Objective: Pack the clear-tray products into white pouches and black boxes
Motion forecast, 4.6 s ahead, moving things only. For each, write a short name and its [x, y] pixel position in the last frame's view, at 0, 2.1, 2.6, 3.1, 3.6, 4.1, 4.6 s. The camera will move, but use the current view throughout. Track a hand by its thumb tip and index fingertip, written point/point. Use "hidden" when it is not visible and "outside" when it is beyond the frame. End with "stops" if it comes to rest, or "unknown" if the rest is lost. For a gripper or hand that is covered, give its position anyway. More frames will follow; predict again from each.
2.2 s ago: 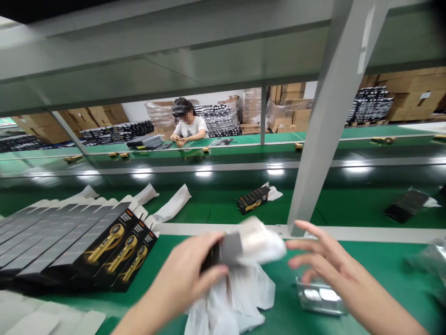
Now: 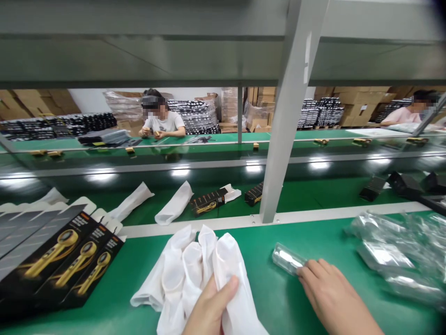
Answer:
black product box: hidden [186, 257] [215, 267] [245, 279] [206, 191] [241, 198] [241, 198]
product in white pouch: [234, 284] hidden hidden [283, 278] [222, 189] [237, 189] [237, 189]
product in white pouch: [174, 204] [174, 204] [174, 204] [174, 204] [230, 196] [229, 206] [215, 266]
clear plastic tray: [289, 261] hidden hidden [288, 272] hidden hidden hidden
left hand: [238, 274]/[232, 258] [179, 268]/[181, 233] unknown

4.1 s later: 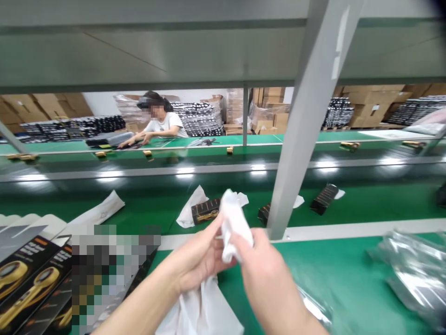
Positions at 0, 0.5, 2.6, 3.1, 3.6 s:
black product box: [136, 270] [136, 270] [136, 270] [120, 277] [137, 274]
product in white pouch: [235, 226] [216, 308] hidden hidden [265, 280]
clear plastic tray: [315, 307] [313, 313] hidden hidden [277, 280]
left hand: [226, 218]/[234, 231] [223, 269]/[226, 263] [174, 285]/[161, 257] [143, 275]/[138, 267] [158, 280]/[150, 260]
right hand: [243, 251]/[232, 242] outside unknown

